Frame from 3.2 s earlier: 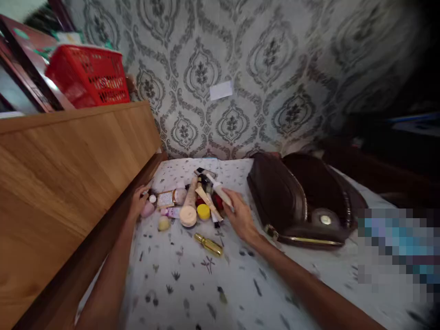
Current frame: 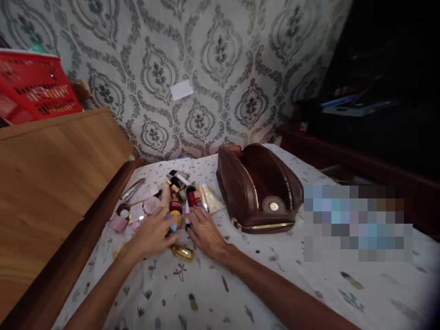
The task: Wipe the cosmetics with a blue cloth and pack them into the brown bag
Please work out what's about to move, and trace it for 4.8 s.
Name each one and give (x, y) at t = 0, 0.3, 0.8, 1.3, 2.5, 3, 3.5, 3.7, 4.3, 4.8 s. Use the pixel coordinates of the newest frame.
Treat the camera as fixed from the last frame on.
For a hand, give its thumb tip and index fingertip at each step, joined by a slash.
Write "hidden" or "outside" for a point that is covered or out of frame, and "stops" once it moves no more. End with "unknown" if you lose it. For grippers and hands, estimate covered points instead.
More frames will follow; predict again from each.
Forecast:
blue cloth: hidden (138, 208) (132, 185) (151, 183) hidden (198, 229) (199, 229) (198, 229) (194, 227) (196, 232)
red jar with rose-gold lid: (195, 197) (195, 197) (195, 197) (195, 197) hidden (204, 220) (207, 224) (209, 221) (206, 227) (206, 232)
right hand: (190, 227)/(182, 215) (189, 227)/(183, 218) (190, 226)/(185, 220) (204, 216)/(196, 206) (200, 214)/(195, 207) (197, 236)/(204, 208) (202, 239)/(205, 213) (204, 237)/(205, 215) (207, 248)/(202, 223) (204, 246)/(207, 231)

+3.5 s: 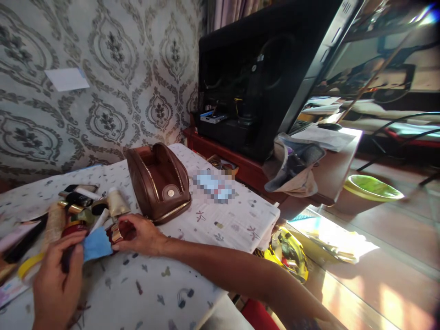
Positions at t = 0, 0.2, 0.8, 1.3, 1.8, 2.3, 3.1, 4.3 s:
blue cloth: (96, 245) (96, 245) (94, 246) (98, 250) (100, 250) (96, 248) (74, 260) (81, 259)
red jar with rose-gold lid: (122, 233) (123, 230) (113, 241) (118, 246) (110, 258) (105, 259) (106, 258) (111, 247)
left hand: (83, 255)/(83, 229) (106, 247)/(110, 230) (96, 244)/(105, 231) (101, 245)/(107, 240) (98, 245)/(98, 259) (94, 241)/(100, 248) (89, 247)/(94, 254) (89, 252)/(97, 252)
right hand: (109, 254)/(112, 223) (112, 251)/(114, 224) (112, 261)/(103, 236) (107, 262)/(114, 242) (114, 271)/(101, 244) (105, 273)/(101, 244) (107, 272)/(102, 248) (108, 257)/(107, 233)

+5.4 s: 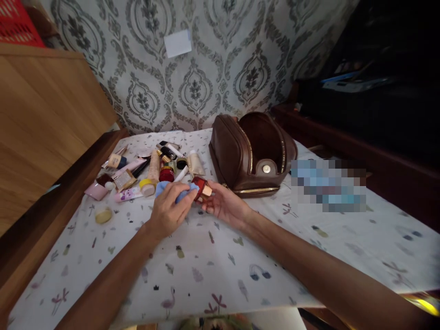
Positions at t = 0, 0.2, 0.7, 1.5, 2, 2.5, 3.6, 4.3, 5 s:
blue cloth: (175, 192) (176, 192) (188, 189) (177, 196) (185, 191) (178, 210) (180, 206) (193, 194) (194, 186)
red jar with rose-gold lid: (202, 190) (203, 188) (208, 186) (198, 195) (203, 186) (202, 184) (199, 201) (202, 203) (206, 186)
left hand: (190, 196)/(199, 192) (192, 198)/(200, 195) (188, 197)/(197, 196) (182, 185)/(182, 184) (184, 196)/(198, 181) (185, 190)/(188, 181) (186, 190)/(193, 186) (194, 200)/(203, 200) (190, 201)/(205, 196)
right hand: (205, 181)/(195, 189) (206, 179)/(197, 186) (211, 179)/(203, 194) (202, 187)/(197, 190) (206, 178)/(199, 183) (200, 190)/(200, 182) (193, 209)/(193, 189) (196, 213)/(197, 201) (200, 201)/(200, 183)

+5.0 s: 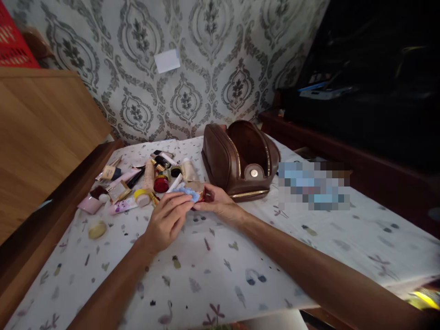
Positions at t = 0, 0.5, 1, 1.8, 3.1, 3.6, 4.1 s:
blue cloth: (186, 194) (179, 214) (180, 216) hidden (188, 219) (195, 210) (208, 145)
red jar with rose-gold lid: (198, 193) (194, 204) (195, 199) (195, 198) (197, 191) (205, 194) (237, 171)
left hand: (183, 209)/(197, 203) (179, 199)/(188, 191) (189, 204)/(184, 189) unknown
right hand: (193, 208)/(193, 191) (188, 222)/(187, 193) (186, 215)/(192, 184) (188, 223)/(191, 187) (199, 192)/(196, 186) (219, 179)/(200, 195) (260, 160)/(225, 166)

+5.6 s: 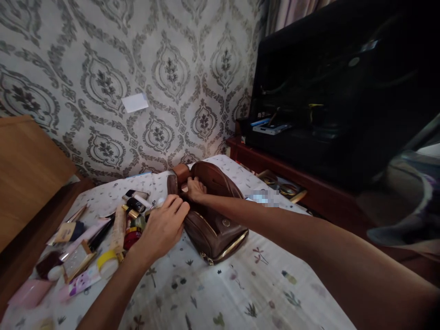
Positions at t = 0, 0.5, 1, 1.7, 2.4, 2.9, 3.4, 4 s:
blue cloth: hidden hidden (156, 266) (126, 286) (145, 269) (145, 291) (146, 280) (141, 294)
red jar with yellow-gold lid: (132, 238) (132, 238) (132, 238) (133, 239) (163, 270) (161, 274) (156, 269) (155, 280)
left hand: (176, 216)/(186, 215) (173, 214)/(186, 210) (149, 242)/(160, 232) (137, 240)/(134, 235) (151, 276)/(155, 258) (146, 268)/(150, 247) (161, 273)/(146, 247) (146, 276)/(140, 257)

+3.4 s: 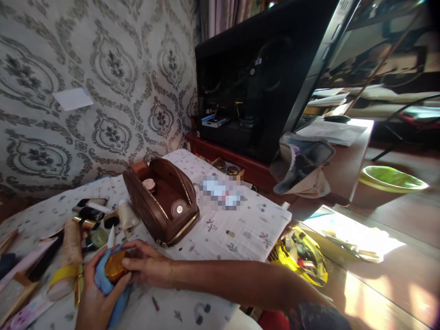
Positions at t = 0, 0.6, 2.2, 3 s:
blue cloth: (110, 281) (106, 297) (114, 312) (109, 310)
red jar with yellow-gold lid: (118, 266) (119, 277) (117, 280) (111, 269)
left hand: (125, 267)/(106, 250) (107, 276)/(100, 262) (95, 262)/(111, 257) (83, 272)/(108, 264)
right hand: (121, 267)/(119, 251) (113, 285)/(111, 266) (115, 302)/(106, 278) (106, 282)/(113, 262)

